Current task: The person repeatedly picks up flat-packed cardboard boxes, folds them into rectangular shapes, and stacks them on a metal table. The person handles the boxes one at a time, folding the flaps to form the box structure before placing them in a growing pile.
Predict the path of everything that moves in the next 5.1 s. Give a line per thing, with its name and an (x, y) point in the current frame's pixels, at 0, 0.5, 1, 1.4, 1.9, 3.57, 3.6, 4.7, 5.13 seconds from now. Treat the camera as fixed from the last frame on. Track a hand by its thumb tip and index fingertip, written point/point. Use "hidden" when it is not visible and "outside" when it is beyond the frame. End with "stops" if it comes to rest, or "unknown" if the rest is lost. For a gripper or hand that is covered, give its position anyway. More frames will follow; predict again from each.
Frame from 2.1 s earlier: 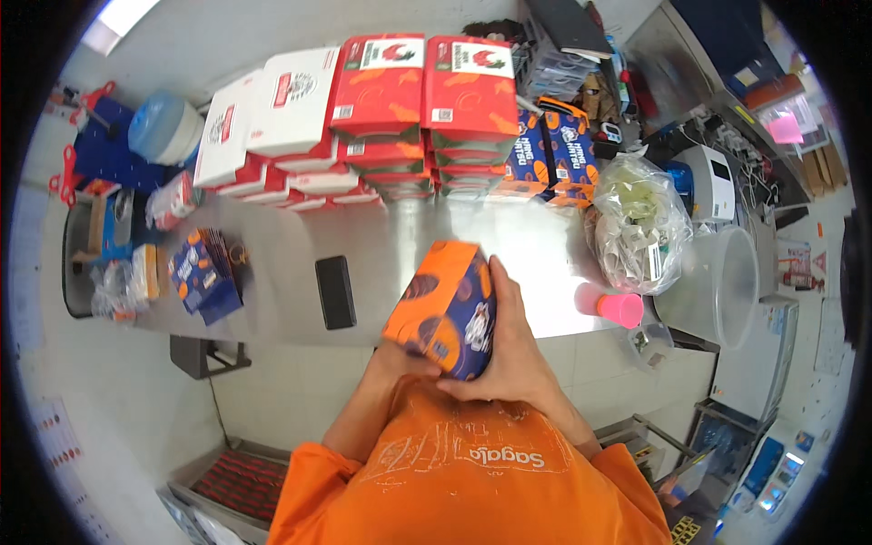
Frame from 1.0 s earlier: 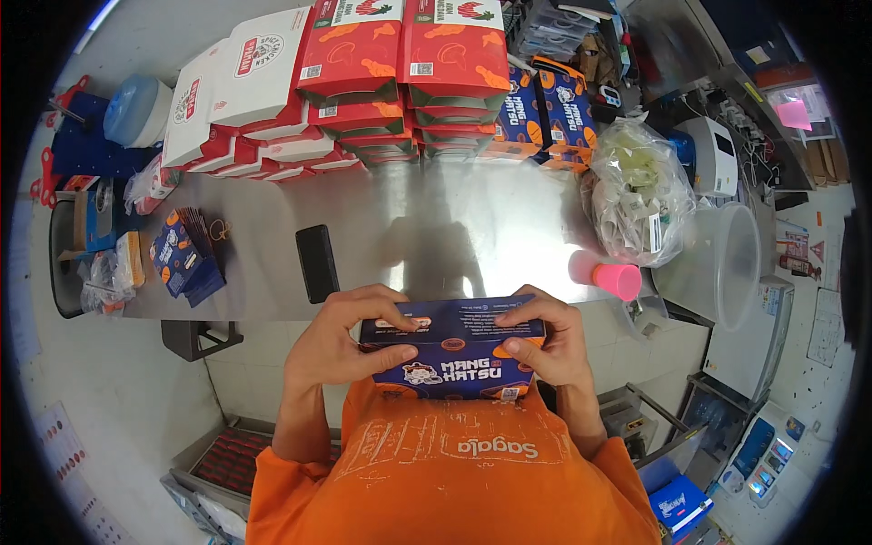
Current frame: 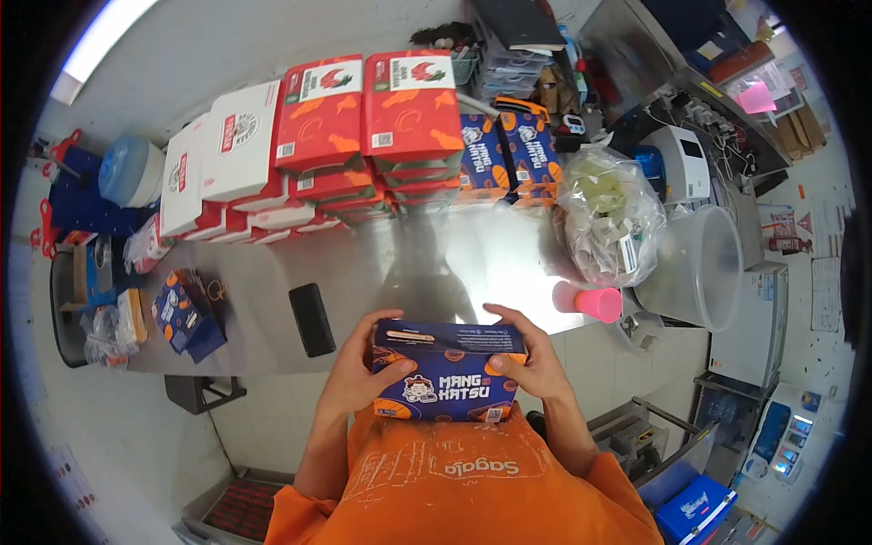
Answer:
blue and orange Mang Katsu box: (447, 371) (511, 142) (485, 138) (511, 165) hidden hidden hidden hidden hidden
blue and orange Mang Katsu box: (181, 313) (181, 313) (181, 313) (181, 313) (185, 313) (210, 358) (213, 359) (227, 337) (243, 346)
left hand: (414, 360)/(399, 309) (389, 299)/(390, 283) (354, 318)/(356, 306) (223, 320)/(201, 330) (207, 306)/(195, 310) (202, 363)/(204, 296) (206, 362)/(214, 299) (219, 364)/(214, 338) (236, 359)/(221, 336)
right hand: (488, 359)/(484, 316) (531, 164)/(531, 164) (506, 155)/(520, 162) (511, 212)/(518, 213) (369, 310)/(374, 312) (246, 335)/(237, 288) (242, 334)/(236, 290) (245, 328)/(256, 283) (293, 348)/(290, 325)

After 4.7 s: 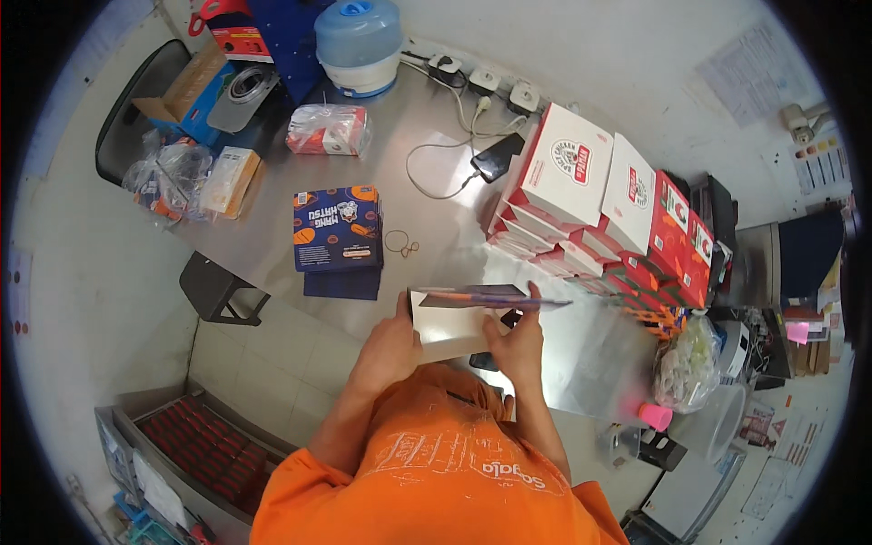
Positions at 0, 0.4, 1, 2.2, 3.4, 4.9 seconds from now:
blue and orange Mang Katsu box: (466, 320) (451, 331) (483, 325) (464, 329) (507, 364) (541, 363)
left hand: (409, 333)/(405, 298) (417, 335)/(404, 298) (435, 324)/(427, 289) (448, 304)/(463, 258) (496, 362)/(496, 296) (500, 414)/(544, 352)
right hand: (486, 321)/(522, 289) (506, 360)/(501, 335) (512, 333)/(529, 311) (483, 367)/(499, 335) (542, 360)/(556, 324) (583, 365)/(590, 372)

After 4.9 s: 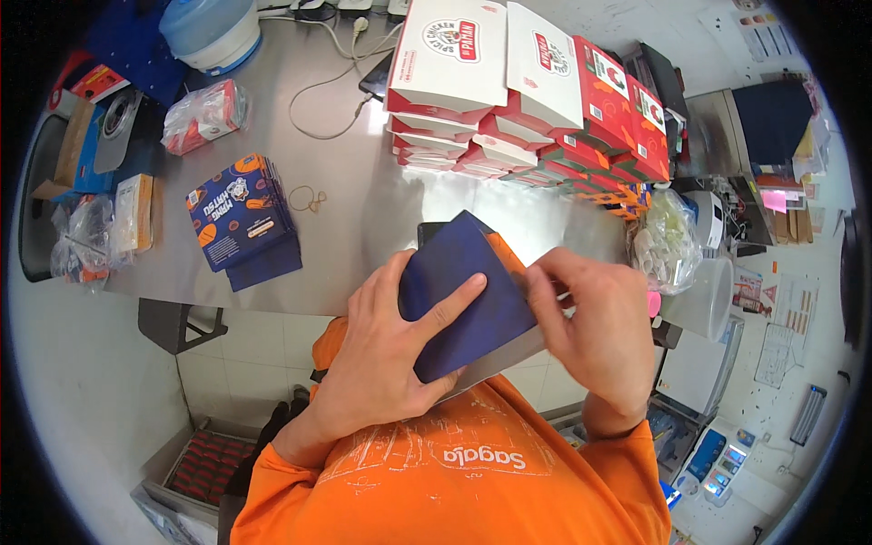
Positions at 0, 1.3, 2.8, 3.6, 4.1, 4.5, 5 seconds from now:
blue and orange Mang Katsu box: (470, 300) (397, 278) (457, 347) (674, 182) (658, 181) stops
left hand: (451, 367)/(475, 281) (375, 325)/(390, 220) (398, 323)/(382, 312) (546, 252)/(541, 241) (531, 252)/(524, 245) (429, 249)/(422, 251) (279, 220)/(235, 222)
right hand: (531, 286)/(544, 292) (430, 348)/(434, 225) (505, 343)/(507, 337) (675, 198)/(670, 199) (656, 182)/(639, 185) (655, 228)/(645, 223) (544, 275)/(538, 279)

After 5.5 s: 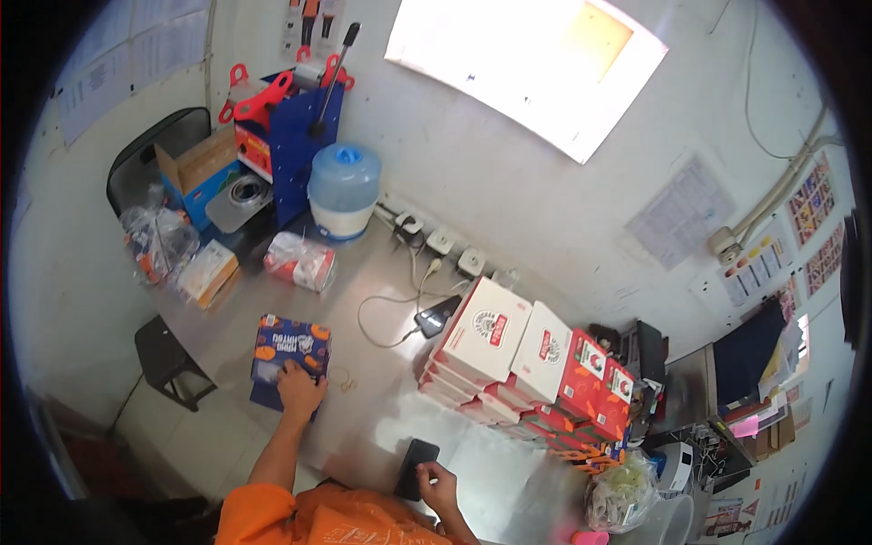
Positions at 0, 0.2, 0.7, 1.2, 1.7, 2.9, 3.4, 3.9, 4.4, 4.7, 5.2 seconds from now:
blue and orange Mang Katsu box: (289, 357) (278, 359) (385, 438) (409, 458) (419, 475) (423, 474) (408, 477) (414, 469) (411, 486) (399, 492) (395, 500)
left hand: (319, 381)/(294, 369) (305, 377)/(293, 371) (302, 432)/(319, 421) (378, 462)/(394, 451) (394, 459)/(400, 451) (380, 456)/(374, 448) (359, 463)/(371, 453) (373, 463)/(367, 450) (374, 464)/(370, 456) (367, 469)/(369, 460) (370, 484)/(378, 474)
right hand: (420, 466)/(419, 467) (405, 438)/(405, 439) (407, 458)/(414, 431) (430, 471)/(434, 462) (435, 469)/(471, 433) (440, 464)/(497, 454) (430, 485)/(475, 466) (455, 488)/(464, 470) (443, 499)/(451, 484) (430, 502)/(433, 487) (418, 522)/(422, 503)

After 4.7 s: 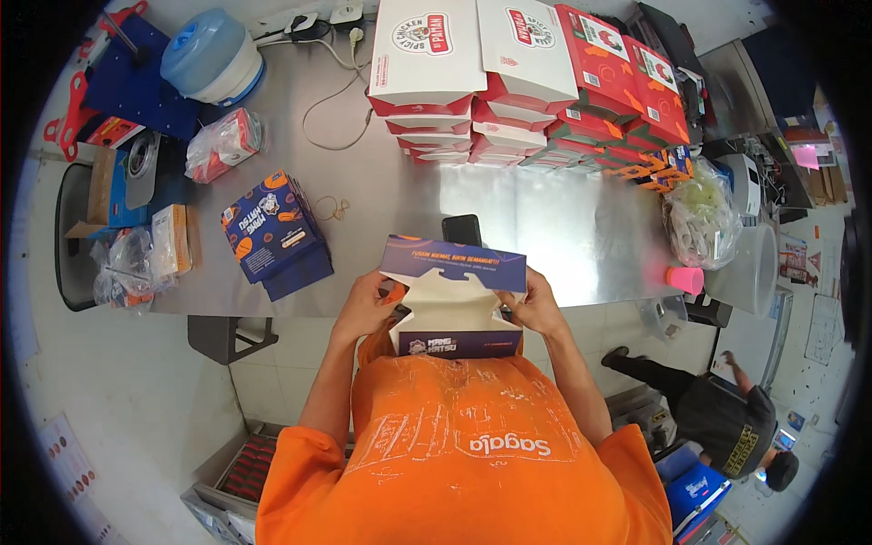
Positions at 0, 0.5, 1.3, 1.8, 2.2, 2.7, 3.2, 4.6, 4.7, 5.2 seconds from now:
blue and orange Mang Katsu box: (454, 297) (458, 307) (457, 323) (491, 273) (486, 307) (468, 291) (468, 278) (506, 270) (511, 273) (507, 296)
left hand: (407, 289)/(405, 276) (422, 304)/(426, 285) (395, 315)/(405, 258) (473, 255)/(436, 193) (481, 301)/(455, 213) (462, 309)/(429, 196) (447, 282)/(395, 185) (508, 365)/(473, 226) (511, 368)/(486, 226) (513, 324)/(494, 224)
right hand: (496, 291)/(491, 271) (497, 318)/(492, 292) (498, 337)/(496, 299) (504, 272)/(491, 247) (527, 274)/(529, 242) (474, 284)/(506, 210) (456, 392)/(452, 360) (486, 372)/(472, 322) (490, 376)/(474, 325) (500, 387)/(478, 335)

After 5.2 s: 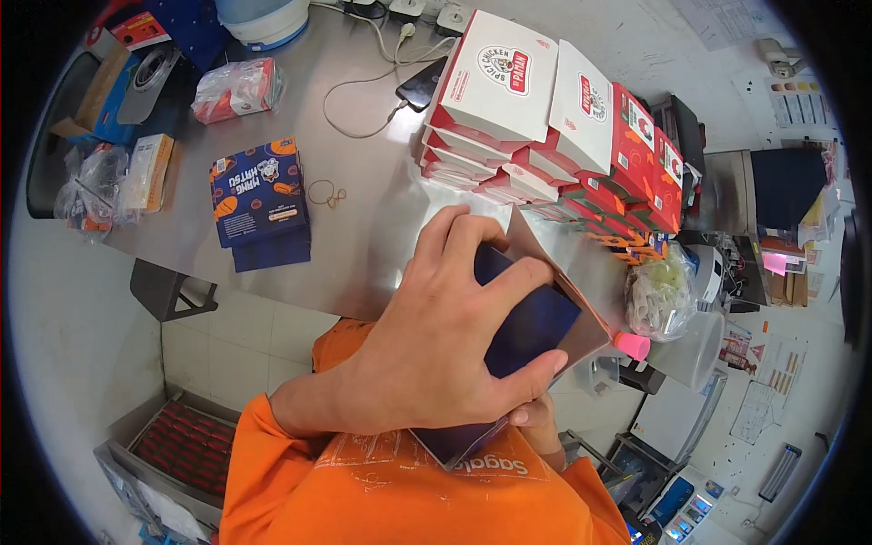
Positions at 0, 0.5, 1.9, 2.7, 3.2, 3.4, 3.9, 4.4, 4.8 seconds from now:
blue and orange Mang Katsu box: (518, 334) (493, 345) (426, 356) (426, 350) (467, 347) (534, 333) (622, 188) (625, 190) (642, 216)
left hand: (538, 362)/(551, 275) (538, 358)/(524, 294) (378, 364)/(389, 318) (388, 325)/(386, 305) (474, 304)/(463, 298) (537, 278)/(527, 256) (549, 297)/(546, 289) (553, 285)/(546, 277) (454, 253)/(438, 236)
right hand: (480, 413)/(464, 361) (477, 416)/(451, 363) (471, 380)/(477, 339) (485, 359)/(499, 325) (528, 359)/(538, 344) (598, 346)/(598, 342) (656, 223)/(649, 226) (653, 225)/(655, 227) (613, 287)/(610, 285)

